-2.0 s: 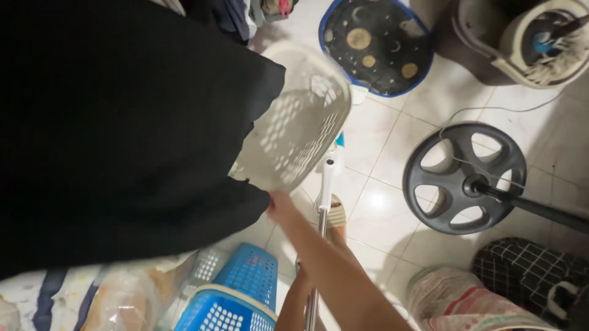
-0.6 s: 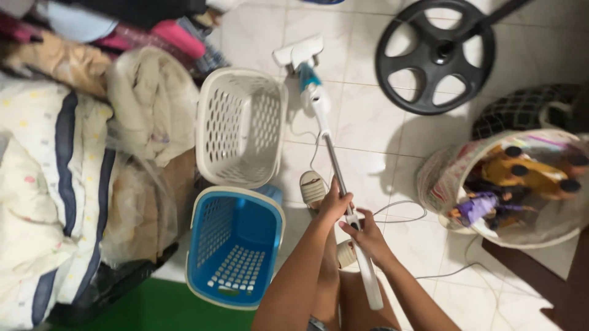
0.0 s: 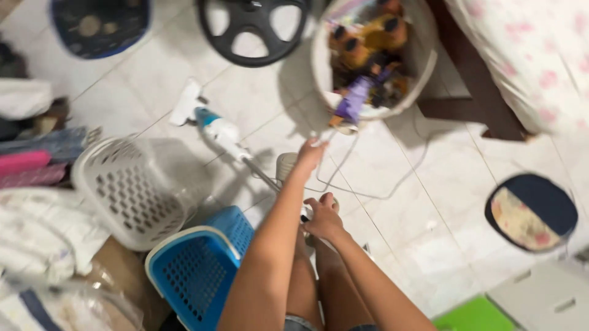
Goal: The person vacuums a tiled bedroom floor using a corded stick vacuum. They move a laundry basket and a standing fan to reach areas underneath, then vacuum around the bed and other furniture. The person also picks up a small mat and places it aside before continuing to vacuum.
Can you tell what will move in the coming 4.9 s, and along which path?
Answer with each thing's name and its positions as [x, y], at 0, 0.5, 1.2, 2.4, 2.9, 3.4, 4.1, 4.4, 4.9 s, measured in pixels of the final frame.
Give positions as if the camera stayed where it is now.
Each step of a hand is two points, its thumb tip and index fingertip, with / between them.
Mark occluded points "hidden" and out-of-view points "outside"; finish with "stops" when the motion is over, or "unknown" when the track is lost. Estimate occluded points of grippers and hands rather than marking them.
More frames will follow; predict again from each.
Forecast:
white and teal stick vacuum: [230, 142] [261, 139] [281, 150] [390, 186] [374, 188] [444, 193] [481, 125] [505, 102] [492, 68]
pink patterned fabric toy hamper: [373, 57] [378, 65] [394, 133] [493, 228] [472, 234] stops
left hand: [326, 144]/[313, 138] [354, 115]/[347, 128] [377, 161]/[371, 153] [441, 225]/[437, 220] [344, 203]/[343, 210] [374, 208]/[368, 206] [339, 163]/[337, 167] [340, 144]/[342, 145] [385, 80]/[385, 73]
right hand: [305, 229]/[308, 201] [319, 233]/[324, 209] [305, 227]/[306, 227] [397, 256]/[398, 248] [366, 296]/[373, 280] [371, 295]/[362, 284] [367, 184]/[373, 176] [399, 171]/[403, 170] [375, 131]/[380, 132]

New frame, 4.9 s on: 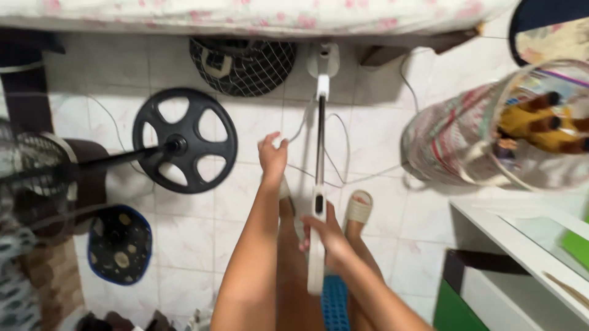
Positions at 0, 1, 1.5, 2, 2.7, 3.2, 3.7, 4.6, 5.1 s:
white and teal stick vacuum: [323, 72] [356, 82] [345, 155] [289, 81] [297, 131] [266, 113] [233, 67] [214, 95] [182, 87]
black grid-patterned fabric basket: [243, 64] [269, 100] [287, 193] [288, 198] [289, 202] [293, 207] [311, 204] [297, 211] [294, 207]
left hand: [286, 140]/[281, 134] [285, 109]/[285, 105] [305, 208]/[302, 204] [323, 241]/[323, 235] [327, 240]/[327, 240] [325, 225]/[323, 222] [292, 185]/[293, 181] [305, 192]/[307, 189] [304, 204]/[307, 201]
right hand: [305, 215]/[315, 200] [352, 261]/[359, 226] [413, 314]/[405, 272] [320, 185]/[321, 177] [379, 273]/[372, 236] [347, 240]/[340, 208] [289, 172]/[290, 153] [302, 183]/[296, 163] [270, 168]/[264, 150]

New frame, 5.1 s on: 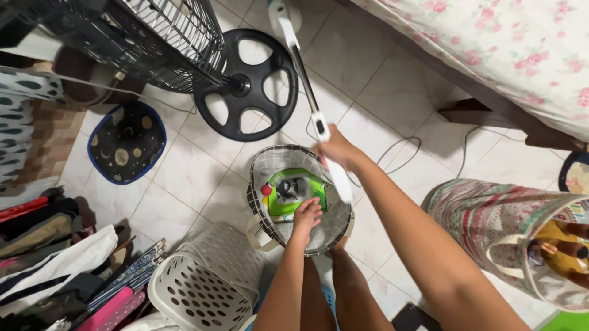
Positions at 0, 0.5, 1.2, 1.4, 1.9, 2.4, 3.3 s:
white and teal stick vacuum: [286, 26] [276, 41] [272, 44] [285, 64] [281, 23] [323, 70] [435, 294]
black grid-patterned fabric basket: [299, 199] [303, 202] [298, 201] [299, 201] [303, 200] [308, 202] [301, 282]
left hand: [315, 203]/[318, 200] [326, 207]/[329, 205] [314, 214]/[317, 210] [316, 210]/[320, 210] [298, 217]/[284, 207] [281, 230]/[277, 231] [266, 250]/[267, 251]
right hand: [317, 153]/[319, 134] [307, 174]/[311, 149] [305, 184]/[310, 158] [320, 221]/[331, 177] [308, 129]/[321, 106] [378, 205]/[388, 176] outside

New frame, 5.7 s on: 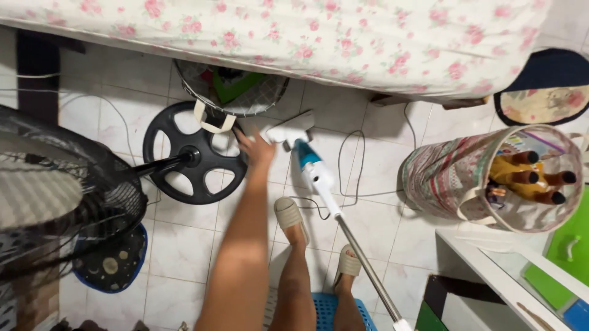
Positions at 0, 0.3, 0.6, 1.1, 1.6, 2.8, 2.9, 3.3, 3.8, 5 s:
white and teal stick vacuum: hidden [296, 170] [274, 167] [276, 183] [353, 223] [388, 194] [387, 197] [402, 234] [393, 243] [370, 255]
pink patterned fabric toy hamper: [492, 179] [492, 179] [492, 179] [492, 179] [492, 179] [519, 160] [514, 160] [499, 180] [495, 213] [383, 127]
left hand: [276, 144]/[255, 131] [318, 214]/[315, 219] [288, 216]/[293, 213] [294, 223]/[290, 212] [339, 272]/[332, 253] [377, 257]/[375, 265] [379, 260]/[376, 269] [411, 314]/[403, 321] [401, 278]/[393, 293] [365, 300]/[362, 310]

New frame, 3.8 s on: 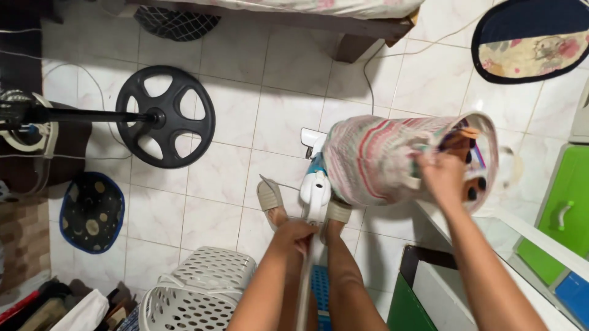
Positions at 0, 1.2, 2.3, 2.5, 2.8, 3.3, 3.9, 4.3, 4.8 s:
white and teal stick vacuum: [316, 195] [289, 205] [292, 211] [284, 213] [279, 205] [289, 164] [306, 89] [300, 118] [256, 76]
pink patterned fabric toy hamper: [410, 161] [319, 86] [294, 76] [302, 75] [308, 69] [329, 57] [312, 41] [305, 34] [298, 28]
left hand: [319, 227]/[313, 241] [278, 244]/[276, 253] [279, 255]/[279, 265] [274, 257]/[273, 268] [275, 250]/[279, 261] [290, 205]/[292, 217] [312, 125]/[316, 136] [315, 152]/[325, 160] [279, 155]/[284, 151]
right hand: [415, 151]/[428, 167] [346, 132]/[350, 140] [316, 117]/[334, 107] [317, 115]/[334, 108] [325, 123]/[327, 128] [338, 84]/[340, 86] [332, 124]/[337, 109] [326, 215]/[321, 212] [298, 145]/[302, 151]

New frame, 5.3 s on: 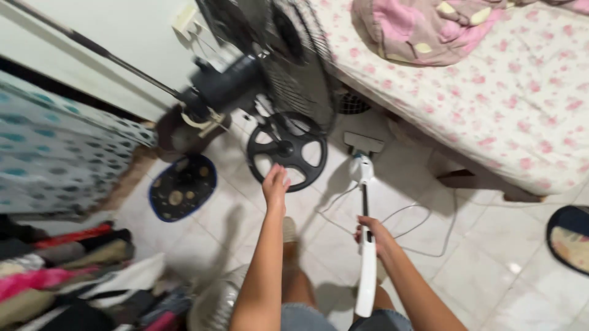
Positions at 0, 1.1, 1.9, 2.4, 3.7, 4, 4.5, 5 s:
white and teal stick vacuum: [363, 172] [353, 220] [358, 211] [309, 186] [321, 151] [330, 152] [262, 142] [255, 130]
black standing fan: [262, 92] [268, 96] [196, 157] [156, 222] [135, 177] stops
left hand: [285, 169]/[281, 164] [274, 117]/[267, 113] [214, 172]/[210, 168] [190, 230]/[185, 227] [298, 177]/[295, 177] [301, 183]/[300, 182] [284, 240]/[285, 239] [288, 246]/[289, 243]
right hand: [359, 216]/[361, 222] [342, 285]/[344, 293] [393, 279]/[391, 280] [347, 235]/[348, 237] [381, 178]/[388, 180] [391, 168]/[399, 169] [310, 157]/[317, 159] [304, 147]/[310, 147]

